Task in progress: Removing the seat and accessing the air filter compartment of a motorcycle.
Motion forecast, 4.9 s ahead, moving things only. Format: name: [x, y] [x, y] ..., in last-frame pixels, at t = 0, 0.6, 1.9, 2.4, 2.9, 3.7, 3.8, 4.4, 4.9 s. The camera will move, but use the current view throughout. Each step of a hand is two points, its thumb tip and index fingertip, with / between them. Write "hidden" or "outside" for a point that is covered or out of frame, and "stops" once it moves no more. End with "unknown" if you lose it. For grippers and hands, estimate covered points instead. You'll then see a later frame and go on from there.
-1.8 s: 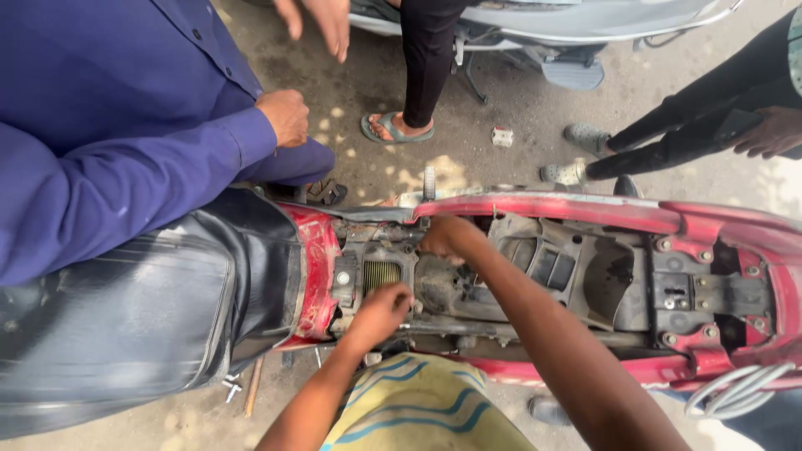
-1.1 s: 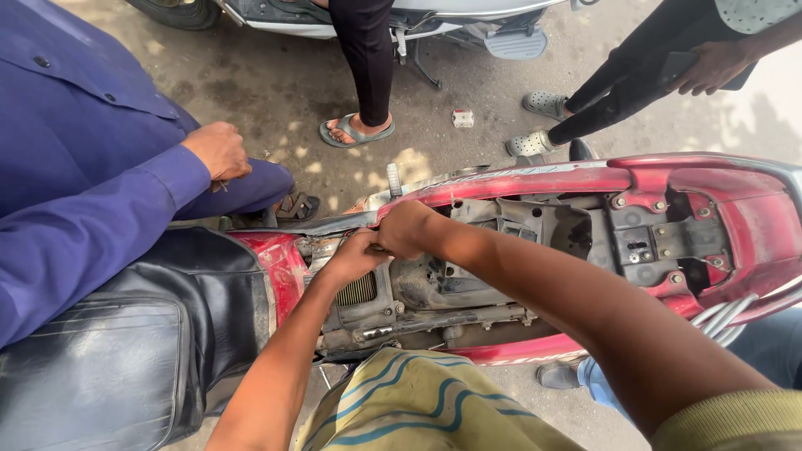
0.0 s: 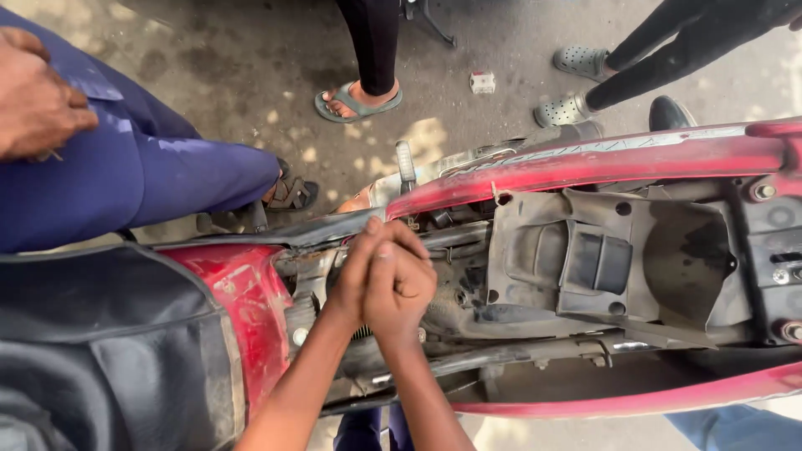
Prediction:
green-handled screwdriver: hidden hidden [445, 281] hidden hidden [422, 259] [416, 265] [396, 284] [390, 264]
left hand: [384, 239]/[425, 258] [351, 250]/[365, 227] [315, 218]/[332, 203] [150, 174]/[152, 177] [108, 143]/[118, 151] [399, 234]/[420, 226] [407, 268]/[430, 261] [388, 287]/[406, 265] [409, 278]/[404, 262]
right hand: [391, 251]/[384, 281] [364, 213]/[382, 251] [430, 272]/[450, 284] [542, 242]/[508, 225] unknown

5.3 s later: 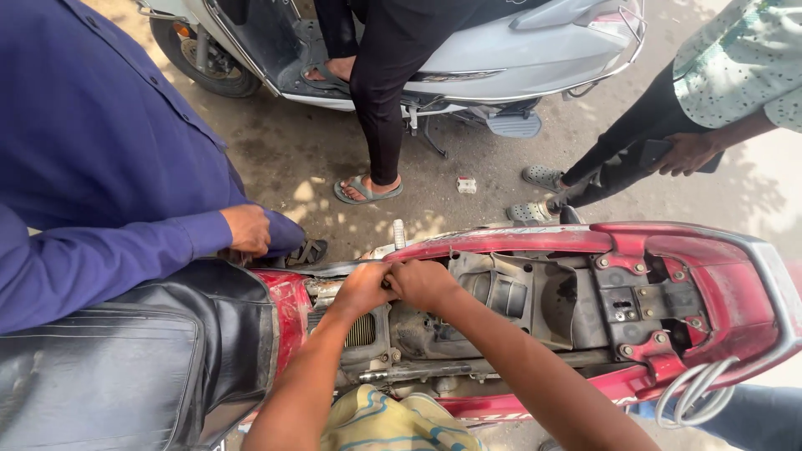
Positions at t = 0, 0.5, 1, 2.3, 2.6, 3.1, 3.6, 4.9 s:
left hand: [396, 296]/[396, 286] [394, 295]/[389, 282] [381, 298]/[378, 286] [392, 300]/[398, 293] [392, 303]/[393, 296] [393, 298]/[394, 294] [394, 295]/[393, 287] [393, 294]/[397, 286]
right hand: [390, 287]/[402, 278] [388, 289]/[394, 276] [405, 295]/[415, 278] [385, 288]/[396, 280] [394, 294]/[388, 283] [397, 288]/[398, 280] [395, 289]/[398, 279] [389, 289]/[397, 270]

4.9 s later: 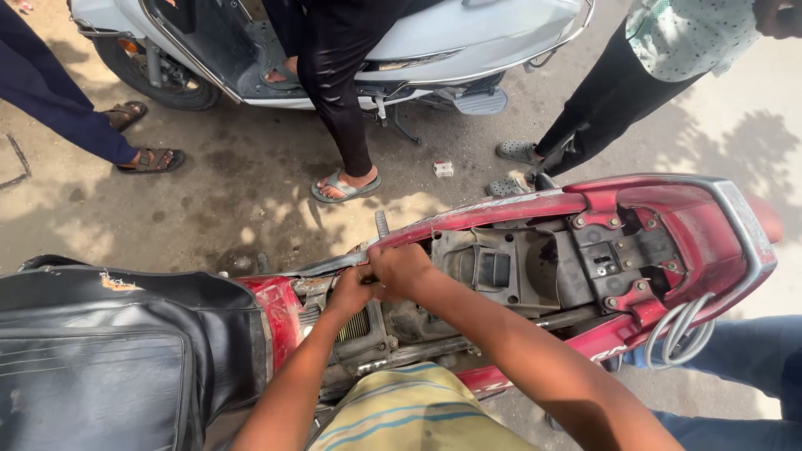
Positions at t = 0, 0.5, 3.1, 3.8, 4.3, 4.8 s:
left hand: [384, 286]/[387, 278] [385, 285]/[388, 275] outside/[273, 445] [403, 287]/[407, 262] [391, 283]/[390, 266] [388, 280]/[387, 265]
right hand: [379, 283]/[385, 262] [376, 276]/[387, 263] [381, 274]/[385, 261] [375, 278]/[384, 234] [385, 275]/[402, 268] [390, 281]/[394, 263]

